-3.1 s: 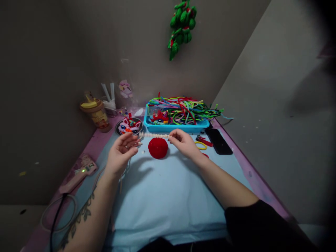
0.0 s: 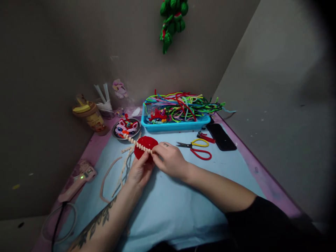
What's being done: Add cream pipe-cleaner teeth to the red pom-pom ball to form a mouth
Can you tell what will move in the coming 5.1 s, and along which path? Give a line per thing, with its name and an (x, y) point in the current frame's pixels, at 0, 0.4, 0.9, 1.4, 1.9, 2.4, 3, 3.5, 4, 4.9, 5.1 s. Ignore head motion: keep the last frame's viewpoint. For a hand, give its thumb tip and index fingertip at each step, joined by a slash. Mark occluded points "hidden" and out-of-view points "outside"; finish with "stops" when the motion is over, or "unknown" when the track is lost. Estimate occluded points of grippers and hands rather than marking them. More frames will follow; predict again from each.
red pom-pom ball: (145, 148) (145, 149) (146, 152) (143, 151) (138, 149) (143, 151) stops
long coiled cream pipe cleaner: (143, 148) (145, 145) (145, 148) (138, 148) stops
left hand: (149, 150)/(147, 145) (148, 151)/(146, 144) (150, 151)/(149, 146) (142, 148)/(141, 142) (134, 145)/(134, 142) (138, 149)/(138, 142) (135, 147)/(137, 139) (137, 147)/(138, 139) (139, 147)/(139, 139) (138, 148)/(140, 141) (139, 148)/(140, 142)
right hand: (153, 153)/(152, 156) (156, 151)/(154, 155) (153, 155)/(152, 156) (155, 153)/(152, 152) (151, 164)/(151, 155) (162, 143)/(159, 146) (157, 147)/(156, 148) (157, 151)/(156, 152) stops

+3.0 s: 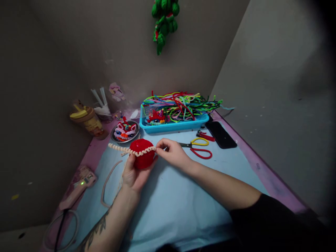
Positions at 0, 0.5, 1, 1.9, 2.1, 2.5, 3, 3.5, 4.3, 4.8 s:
red pom-pom ball: (142, 154) (142, 155) (142, 154) (142, 155) (142, 154) (142, 154) (141, 155) (142, 155) (147, 157) (150, 159)
long coiled cream pipe cleaner: (134, 153) (135, 152) (135, 150) (135, 151) (135, 151) (136, 150) (135, 150) (137, 150) (155, 150) (152, 149)
left hand: (134, 150)/(136, 142) (136, 150)/(137, 142) (138, 150)/(138, 142) (137, 150)/(138, 144) (138, 151)/(139, 145) (139, 151)/(140, 146) (139, 150)/(139, 146) (141, 151)/(140, 144) (163, 164)/(153, 149) (163, 170)/(156, 155)
right hand: (156, 149)/(155, 150) (156, 153)/(155, 154) (156, 154)/(155, 154) (157, 155)/(155, 154) (156, 154)/(155, 153) (155, 156)/(155, 153) (156, 155)/(154, 152) (156, 152)/(153, 153) (155, 153)/(153, 149) (158, 151)/(151, 152)

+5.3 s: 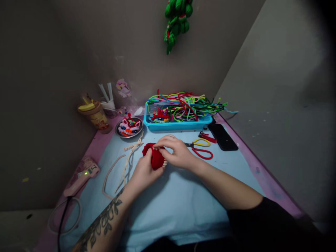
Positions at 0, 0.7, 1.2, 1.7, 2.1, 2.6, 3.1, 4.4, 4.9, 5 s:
red pom-pom ball: (154, 155) (166, 164) (166, 164) (153, 152) (148, 150) (147, 150) (148, 151) (149, 150) stops
long coiled cream pipe cleaner: (164, 162) (167, 159) (169, 159) (158, 148) stops
left hand: (164, 167)/(159, 153) (172, 167)/(171, 158) (175, 167)/(172, 159) (163, 163)/(159, 153) (156, 160)/(155, 152) (156, 158)/(153, 153) (157, 159)/(154, 152) (156, 158)/(155, 150) (157, 160)/(154, 151) (159, 161)/(155, 151)

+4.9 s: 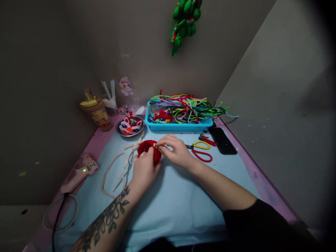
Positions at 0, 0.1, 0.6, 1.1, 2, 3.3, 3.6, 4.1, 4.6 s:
long coiled cream pipe cleaner: (157, 147) (159, 148) (157, 147) (145, 144) (154, 137) (147, 160) (150, 163) (145, 155) (150, 156)
left hand: (157, 160)/(155, 152) (159, 161)/(156, 151) (162, 163)/(158, 151) (149, 145)/(146, 140) (155, 153)/(153, 144) (154, 161)/(155, 162) (158, 167)/(158, 170) (148, 152)/(149, 154) (154, 155)/(155, 153)
right hand: (159, 146)/(155, 148) (160, 146)/(154, 147) (159, 146)/(154, 147) (158, 148)/(156, 146) (163, 141)/(159, 139) (157, 157)/(155, 156) (156, 159)/(154, 158) (158, 160)/(154, 159) (158, 157)/(153, 157)

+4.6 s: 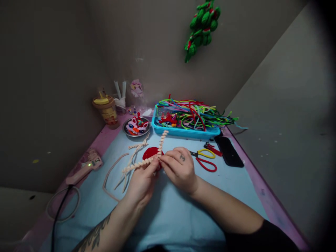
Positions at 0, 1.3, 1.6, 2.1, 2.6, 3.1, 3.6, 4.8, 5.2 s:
long coiled cream pipe cleaner: (155, 157) (155, 158) (157, 158) (157, 159) (160, 162) (159, 159) (156, 172) (156, 163) (156, 163)
left hand: (160, 157)/(160, 155) (160, 158)/(159, 157) (161, 160)/(161, 156) (161, 160)/(161, 160) (166, 165)/(159, 171) (162, 160)/(160, 161) (159, 175)/(158, 174) (157, 166)/(155, 154) (157, 165)/(155, 154)
right hand: (163, 159)/(159, 159) (162, 162)/(157, 161) (164, 162)/(159, 161) (163, 163)/(159, 161) (168, 165)/(162, 164) (168, 163)/(162, 161) (162, 160)/(162, 157) (162, 155)/(163, 148) (156, 168)/(156, 149)

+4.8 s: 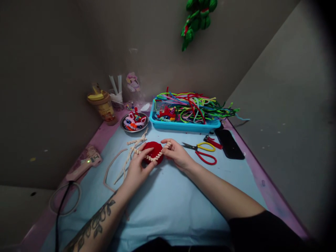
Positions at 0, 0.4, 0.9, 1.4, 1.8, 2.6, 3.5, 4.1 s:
red pom-pom ball: (153, 152) (153, 152) (157, 146) (153, 144) (154, 143) (156, 144) (155, 142) (152, 142)
long coiled cream pipe cleaner: (154, 159) (154, 159) (156, 140) (153, 140) (154, 140) (158, 134) (157, 133) (167, 125)
left hand: (155, 161)/(153, 149) (155, 161)/(153, 150) (159, 142)/(158, 135) (155, 141)/(153, 138) (155, 142)/(153, 135) (155, 144)/(141, 130) (152, 137)/(156, 138) (140, 137)/(146, 131)
right hand: (160, 150)/(161, 144) (154, 163)/(154, 145) (161, 139)/(160, 134) (156, 157)/(157, 136) (157, 153)/(156, 137) (165, 137)/(164, 138) (164, 137)/(162, 139) (172, 130)/(170, 132)

